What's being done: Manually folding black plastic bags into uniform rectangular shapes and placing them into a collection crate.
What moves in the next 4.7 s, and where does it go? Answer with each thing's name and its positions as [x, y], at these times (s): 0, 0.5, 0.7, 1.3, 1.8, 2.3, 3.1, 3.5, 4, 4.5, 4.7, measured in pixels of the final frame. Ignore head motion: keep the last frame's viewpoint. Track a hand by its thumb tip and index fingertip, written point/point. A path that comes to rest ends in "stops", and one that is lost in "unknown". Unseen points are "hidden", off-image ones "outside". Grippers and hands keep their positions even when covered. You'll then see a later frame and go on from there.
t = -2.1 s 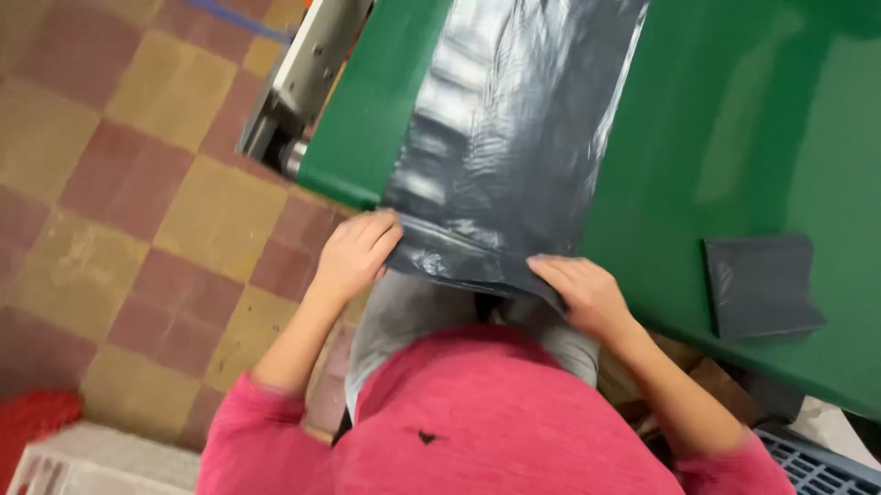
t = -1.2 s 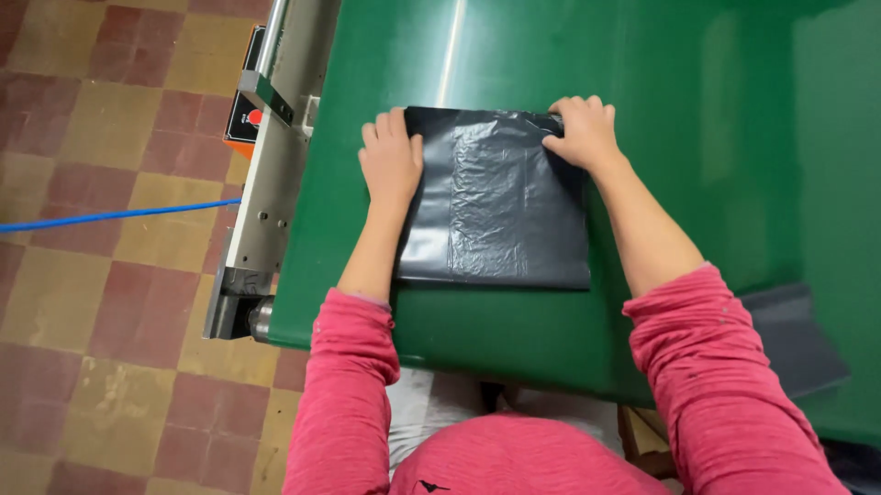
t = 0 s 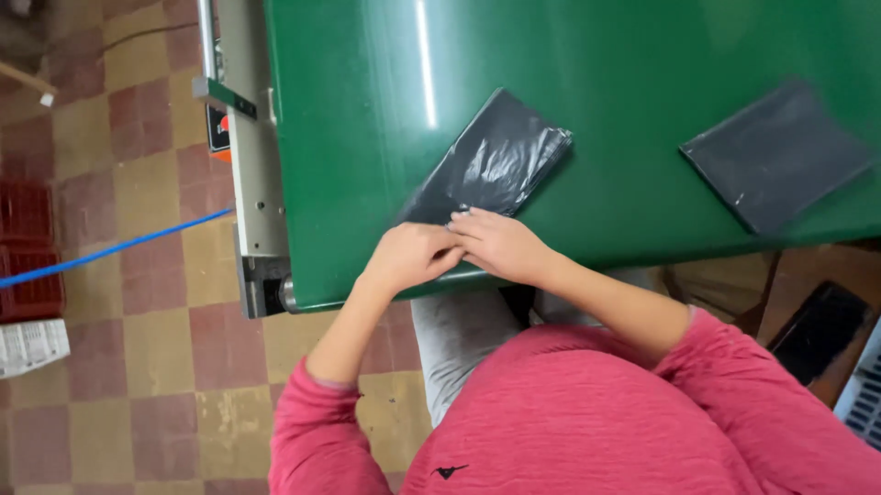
black plastic bag: [482, 172] [507, 163] [513, 160] [868, 129] [819, 137] outside outside outside stops
black plastic bag: [775, 155] [775, 155] [775, 155] outside [855, 141] outside hidden hidden hidden hidden hidden
black plastic bag: hidden hidden hidden hidden hidden hidden outside outside outside [854, 110] [780, 87]
left hand: [459, 251]/[458, 247] [476, 151]/[454, 161] [483, 142]/[459, 145] [846, 93]/[820, 83] [818, 110]/[801, 83] outside outside [767, 293]/[783, 257] [767, 244]/[808, 221] [768, 93]/[764, 89] [690, 30]/[678, 31]
right hand: [469, 258]/[452, 231] [542, 169]/[528, 168] [542, 171]/[534, 173] outside outside outside outside outside [787, 301]/[778, 287] outside [871, 81]/outside

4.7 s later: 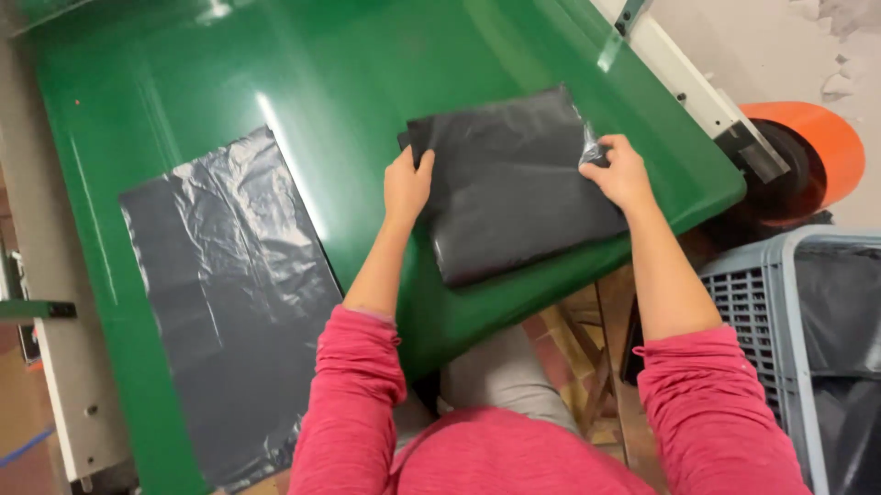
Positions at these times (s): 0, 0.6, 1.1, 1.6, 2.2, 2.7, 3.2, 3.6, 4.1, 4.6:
black plastic bag: [516, 186] [508, 169] [516, 186] [537, 193] [568, 234] [592, 240] [575, 235] [583, 263] [532, 264] [532, 264]
black plastic bag: [227, 302] [227, 302] [227, 302] [227, 302] [227, 302] [227, 302] [227, 302] [227, 302] [260, 332] [305, 315]
left hand: [429, 154]/[425, 153] [438, 155]/[415, 139] [393, 183]/[449, 181] [459, 204]/[434, 177] [493, 310]/[481, 293] [536, 223]/[530, 232] [545, 225]/[527, 226] [497, 325]/[478, 291] [255, 443]/[244, 427] [230, 451]/[226, 428]
right hand: [582, 169]/[603, 141] [538, 114]/[526, 80] [555, 134]/[555, 127] [565, 213]/[566, 184] [532, 299]/[529, 255] [601, 271]/[592, 253] [571, 229]/[578, 217] [547, 259]/[554, 229] [358, 413]/[321, 413] [436, 338]/[427, 323]

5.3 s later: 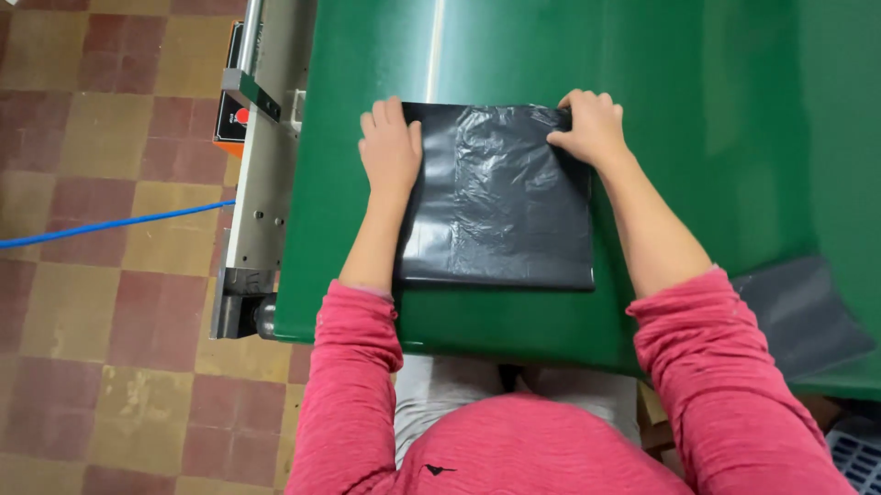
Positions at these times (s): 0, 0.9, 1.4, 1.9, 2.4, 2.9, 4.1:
black plastic bag: [801, 316] [801, 316] [801, 316] [801, 316] outside outside hidden
black plastic bag: [498, 195] [449, 211] [485, 230] [510, 208] [823, 255] [763, 244] outside
left hand: [417, 123]/[396, 105] [376, 278]/[356, 245] [442, 239]/[450, 262] [490, 212]/[468, 206] outside/[868, 237] [853, 261]/[846, 238] [777, 395]/[813, 359]
right hand: [550, 135]/[563, 103] [523, 267]/[512, 258] [468, 312]/[455, 295] [539, 242]/[532, 236] outside outside unknown

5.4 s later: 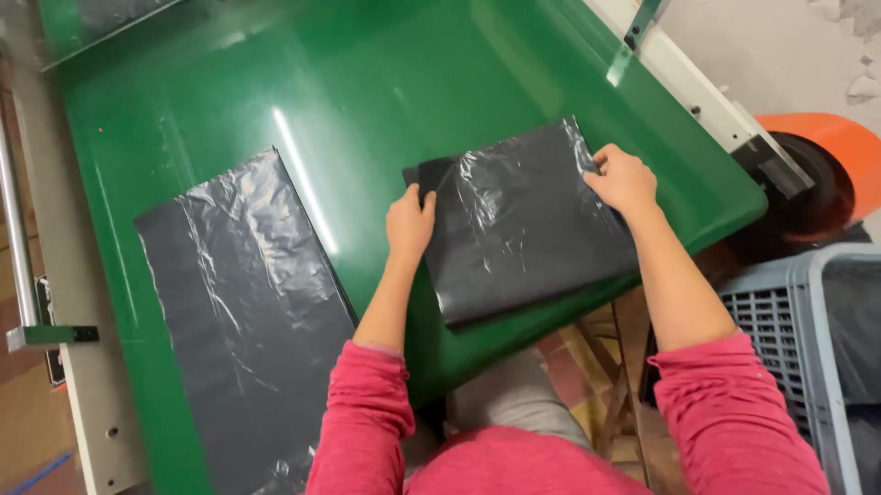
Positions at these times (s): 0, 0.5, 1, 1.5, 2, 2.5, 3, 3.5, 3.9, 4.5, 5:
black plastic bag: [520, 223] [512, 226] [528, 239] [571, 248] [572, 295] [575, 286] [572, 315] stops
black plastic bag: [248, 323] [248, 323] [248, 323] [248, 323] [248, 323] [248, 323] [248, 323] [297, 348] [307, 354] [341, 295] [362, 292]
left hand: [433, 190]/[417, 185] [481, 224]/[464, 203] [404, 240]/[440, 232] [524, 259]/[508, 217] [535, 368]/[517, 357] [542, 272]/[522, 269] [492, 416]/[459, 369] outside [215, 494]/[210, 478] [222, 274]/[212, 273] [259, 300]/[294, 296]
right hand: [587, 174]/[599, 156] [538, 155]/[530, 141] [601, 249]/[588, 242] [516, 251]/[532, 208] [537, 379]/[527, 339] [609, 304]/[583, 294] [531, 391]/[545, 377] [383, 488]/[348, 488] [403, 392]/[396, 380] [329, 236]/[325, 217] [344, 242]/[339, 230]

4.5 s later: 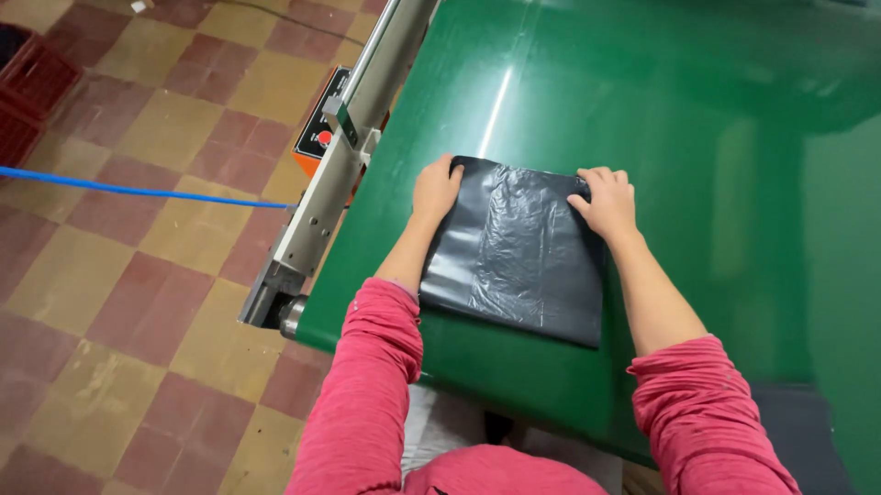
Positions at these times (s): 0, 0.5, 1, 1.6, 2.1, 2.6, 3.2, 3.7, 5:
black plastic bag: [796, 437] [796, 437] [796, 437] [796, 437] [796, 437] [796, 437] [880, 463] outside hidden
black plastic bag: [516, 250] [535, 261] [512, 255] [521, 331] [519, 314] [521, 326] outside outside outside
left hand: [462, 169]/[452, 162] [477, 213]/[496, 227] [427, 225]/[430, 212] [447, 358]/[438, 355] [464, 283]/[472, 311] [504, 308]/[485, 291] [876, 431]/[866, 398] outside outside
right hand: [573, 196]/[581, 176] [577, 210]/[580, 196] [565, 310]/[562, 304] [482, 397]/[478, 358] [512, 371]/[515, 361] [535, 350]/[537, 338] outside outside outside

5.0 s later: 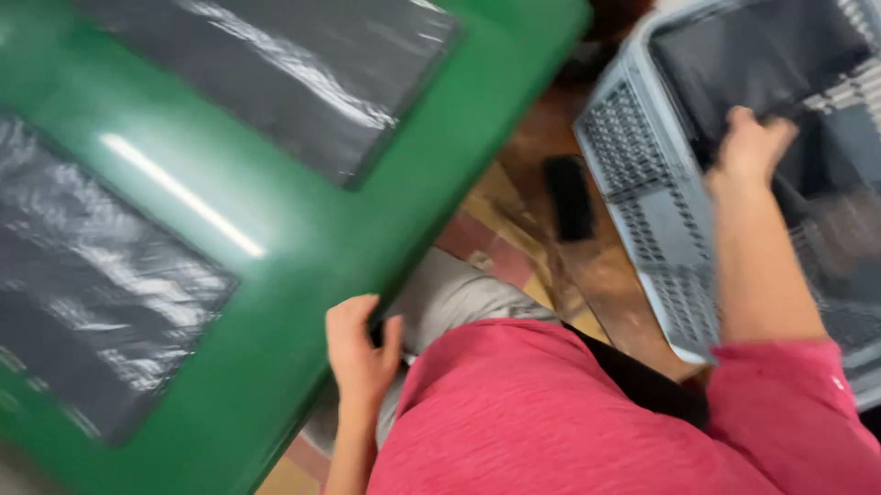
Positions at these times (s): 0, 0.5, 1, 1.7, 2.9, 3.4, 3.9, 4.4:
black plastic bag: [750, 69] [576, 167] [576, 167] [576, 167] [576, 167] [576, 167] [576, 167] hidden
black plastic bag: [296, 69] [288, 174] [305, 221] [307, 191] [312, 206] [323, 216] [348, 223] [319, 254]
left hand: [393, 317]/[372, 298] [405, 281]/[403, 250] [358, 338]/[347, 310] [218, 212]/[206, 216] [299, 221]/[258, 198] [330, 302]/[319, 299] [305, 207]/[317, 228] [287, 292]/[272, 306]
right hand: [740, 120]/[770, 110] [492, 228]/[488, 214] [476, 196]/[472, 165] [317, 114]/[301, 77] [310, 227]/[295, 185] [350, 267]/[330, 234] [395, 219]/[380, 211] [397, 265]/[401, 251]

